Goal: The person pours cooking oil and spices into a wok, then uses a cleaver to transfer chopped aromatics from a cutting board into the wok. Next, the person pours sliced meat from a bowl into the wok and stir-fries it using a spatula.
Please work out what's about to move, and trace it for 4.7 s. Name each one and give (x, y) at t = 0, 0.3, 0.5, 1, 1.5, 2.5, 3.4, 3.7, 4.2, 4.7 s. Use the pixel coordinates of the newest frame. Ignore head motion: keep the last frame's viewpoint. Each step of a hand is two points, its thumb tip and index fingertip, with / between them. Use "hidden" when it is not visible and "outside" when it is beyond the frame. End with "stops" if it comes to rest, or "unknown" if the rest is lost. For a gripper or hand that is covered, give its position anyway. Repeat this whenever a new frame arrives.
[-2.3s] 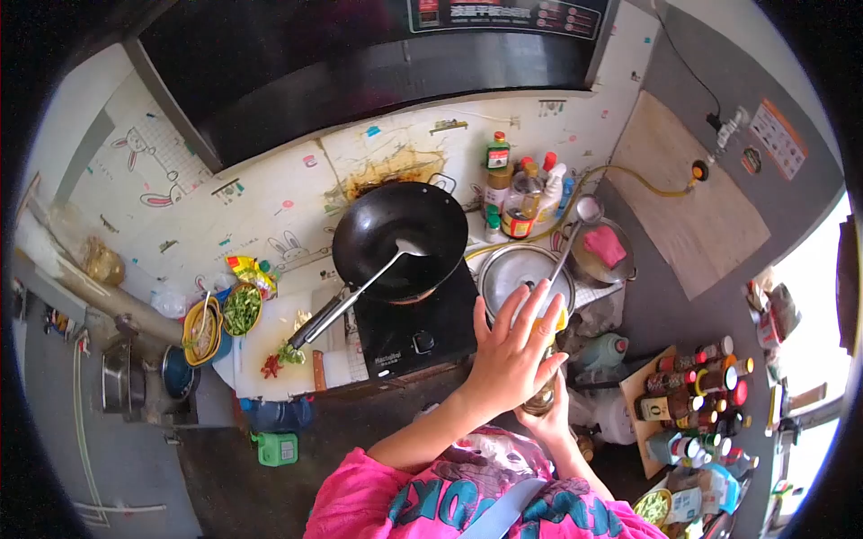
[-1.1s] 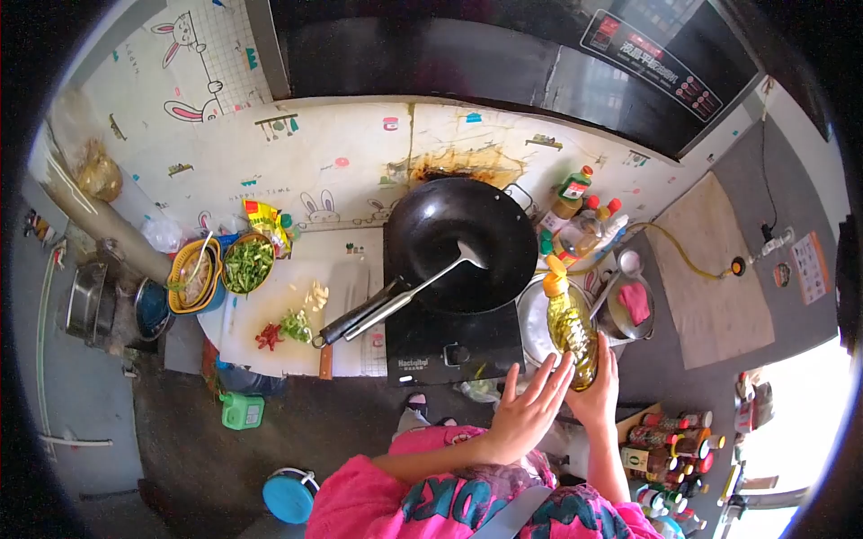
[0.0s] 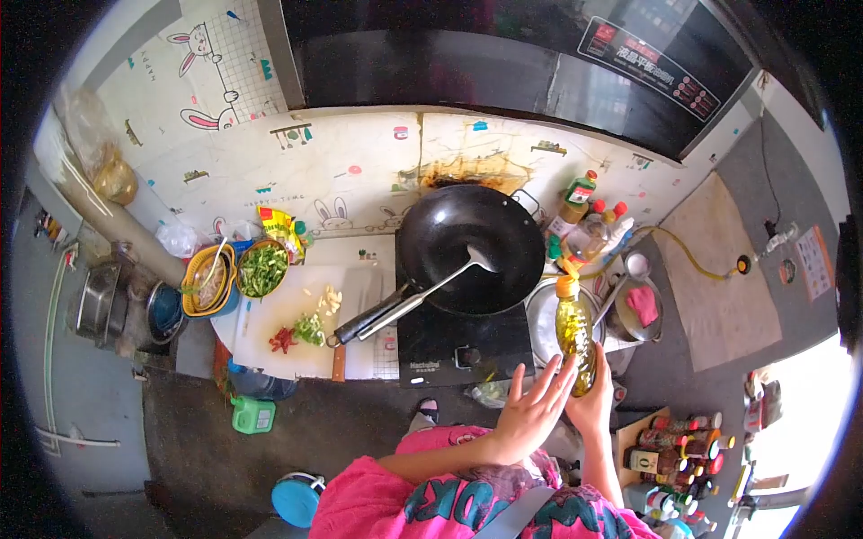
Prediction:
yellow cooking oil bottle: (576, 337) (581, 342) (583, 344) (572, 310) (531, 256) (523, 243) (525, 243) (524, 229) (554, 247) (637, 351)
right hand: (565, 380)/(601, 343) (570, 388)/(607, 353) (573, 390)/(609, 355) (570, 357)/(606, 313) (545, 301)/(572, 252) (545, 284)/(565, 232) (547, 286)/(567, 236) (531, 279)/(555, 240) (526, 322)/(549, 283) (630, 406)/(600, 363)

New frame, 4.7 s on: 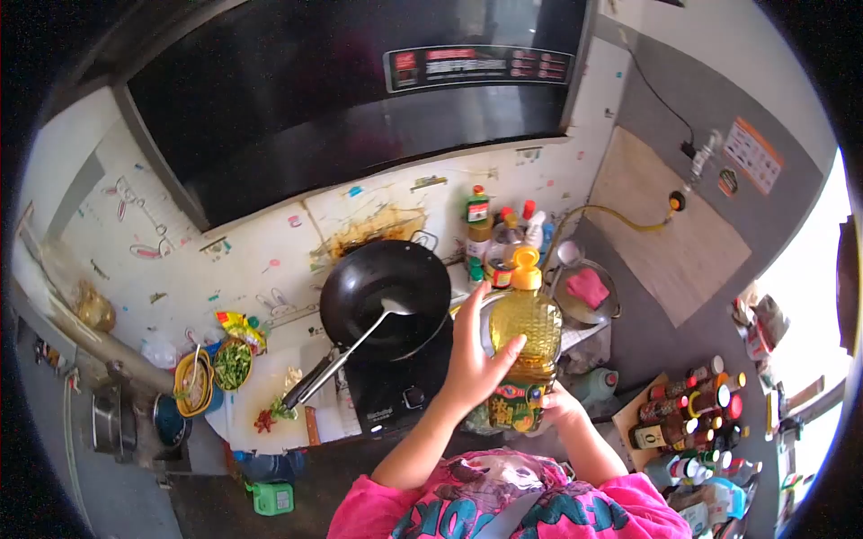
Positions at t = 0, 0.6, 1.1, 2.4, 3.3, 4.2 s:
yellow cooking oil bottle: (522, 348) (594, 362) (614, 368) (573, 298) (559, 217) (580, 184)
left hand: (520, 337)/(484, 286) (610, 311)/(612, 281) (630, 317)/(631, 299) (584, 276)/(576, 264) (567, 216)/(553, 197) (582, 181)/(574, 167)
right hand: (541, 402)/(508, 368) (622, 400)/(562, 386) (639, 396)/(583, 392) (587, 322)/(579, 305) (575, 217)/(574, 196) (589, 185)/(590, 167)

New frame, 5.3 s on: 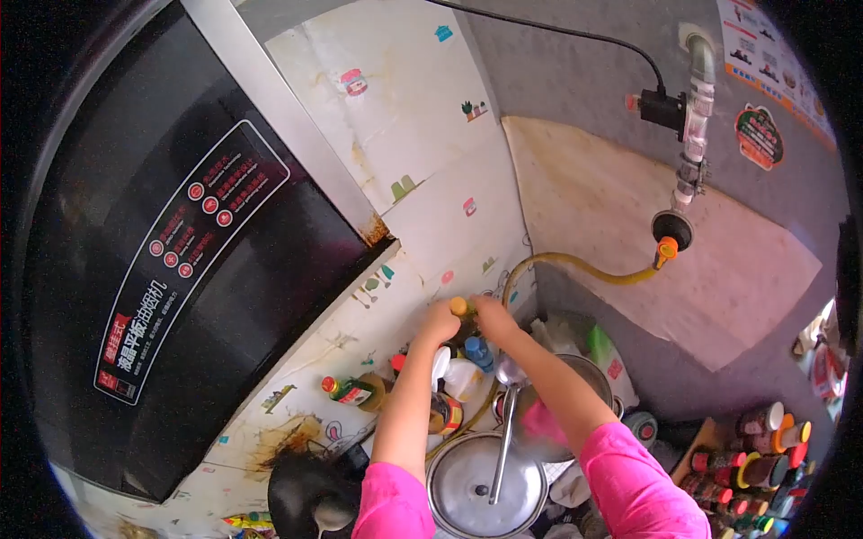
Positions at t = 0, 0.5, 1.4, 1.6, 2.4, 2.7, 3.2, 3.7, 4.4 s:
clear spice jar: (760, 470) (760, 470) (760, 470) (760, 470) (760, 470) (760, 470) (763, 469) (719, 505) outside
black jar lid: (778, 470) (778, 470) (778, 470) (778, 470) (778, 470) (778, 470) (779, 469) (750, 508) outside
left hand: (455, 319)/(461, 306) (465, 331)/(465, 300) outside/(628, 508) outside outside (737, 531)/(741, 518) unknown
right hand: (477, 320)/(472, 295) (484, 319)/(479, 297) (716, 519)/(683, 492) outside unknown

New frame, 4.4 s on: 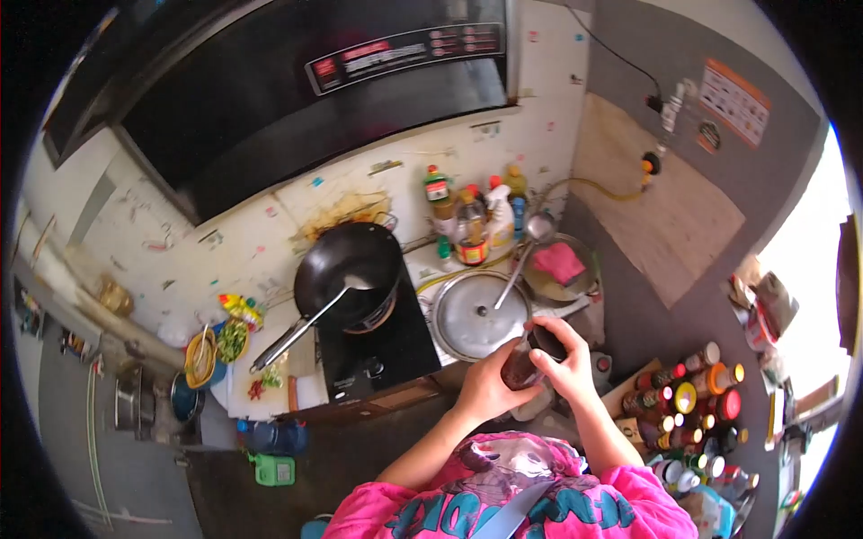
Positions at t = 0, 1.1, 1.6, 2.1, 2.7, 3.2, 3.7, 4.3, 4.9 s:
clear spice jar: (525, 365) (486, 378) (481, 363) (494, 356) (500, 353) (496, 352) (442, 359) (326, 389) (302, 397)
black jar lid: (545, 345) (495, 338) (475, 312) (500, 311) (508, 312) (491, 309) (420, 320) (282, 372) (261, 382)
handful of red-brown peppercorns: hidden hidden hidden hidden hidden (525, 366) (503, 358) (370, 282) (303, 294)
left hand: (539, 384)/(521, 337) (492, 403)/(489, 346) (476, 370)/(487, 331) (496, 354)/(516, 333) (506, 353)/(526, 334) (490, 356)/(517, 327) (458, 368)/(432, 328) (330, 396)/(285, 374) (298, 403)/(260, 386)
right hand: (530, 354)/(537, 323) (518, 326)/(506, 323) (555, 329)/(515, 324) (558, 333)/(524, 323) unknown

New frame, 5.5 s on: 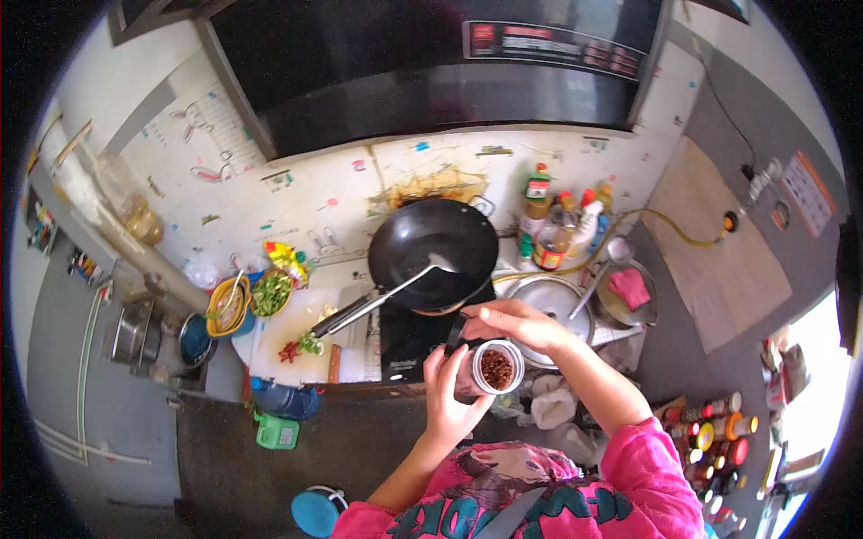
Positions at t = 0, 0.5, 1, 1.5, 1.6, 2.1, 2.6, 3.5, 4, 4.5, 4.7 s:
clear spice jar: (485, 371) (581, 392) (584, 383) (593, 387) (596, 385) (617, 400) (684, 418) (721, 439) stops
black jar lid: (456, 334) (597, 334) (631, 375) (639, 382) (641, 380) (661, 394) (716, 420) (741, 436) (734, 434) stops
left hand: (491, 388)/(464, 348) (588, 412)/(592, 368) (598, 407)/(596, 359) (604, 410)/(612, 362) (606, 406)/(615, 359) (633, 417)/(645, 378) (696, 442)/(710, 404) (735, 432)/(737, 426) (737, 416)/(725, 418) (741, 361)/(738, 379) (710, 342)/(714, 357)
right hand: (481, 312)/(466, 315) (617, 331)/(597, 317) (634, 402)/(641, 349) (637, 408)/(645, 358) (637, 405)/(647, 356) (653, 401)/(669, 379) (705, 436)/(734, 415) (734, 440)/(748, 439) (723, 439)/(746, 441) (755, 414)/(746, 399) (740, 391)/(726, 372)

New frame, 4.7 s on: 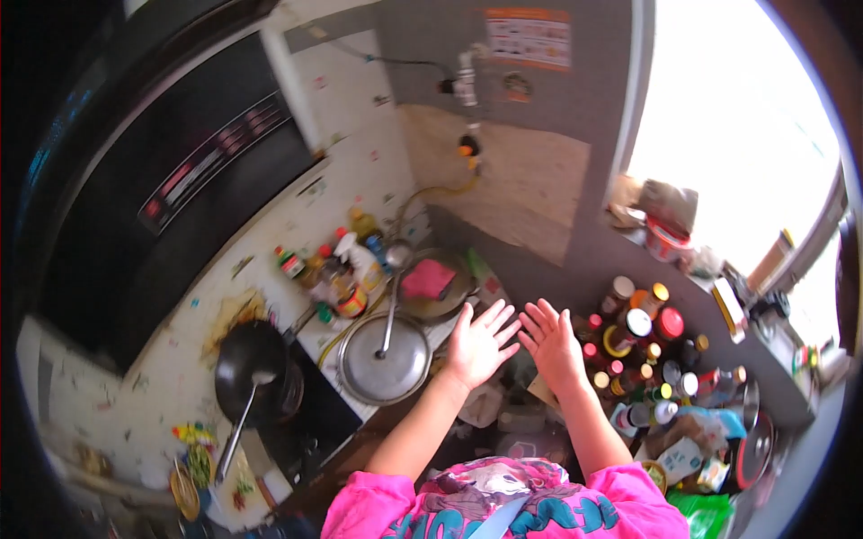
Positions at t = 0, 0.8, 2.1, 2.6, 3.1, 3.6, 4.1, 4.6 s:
left hand: (467, 302)/(504, 301) (256, 472)/(272, 459) (219, 491)/(202, 484) (228, 484)/(222, 472) (227, 480)/(221, 464) (208, 472)/(205, 458) (202, 459)/(198, 447) (199, 456)/(191, 441)
right hand: (567, 310)/(538, 301) (314, 422)/(300, 425) (236, 452)/(239, 459) (224, 467)/(223, 465) (221, 471)/(228, 460) (236, 464)/(237, 465) (243, 473)/(243, 478) (244, 467)/(246, 472)

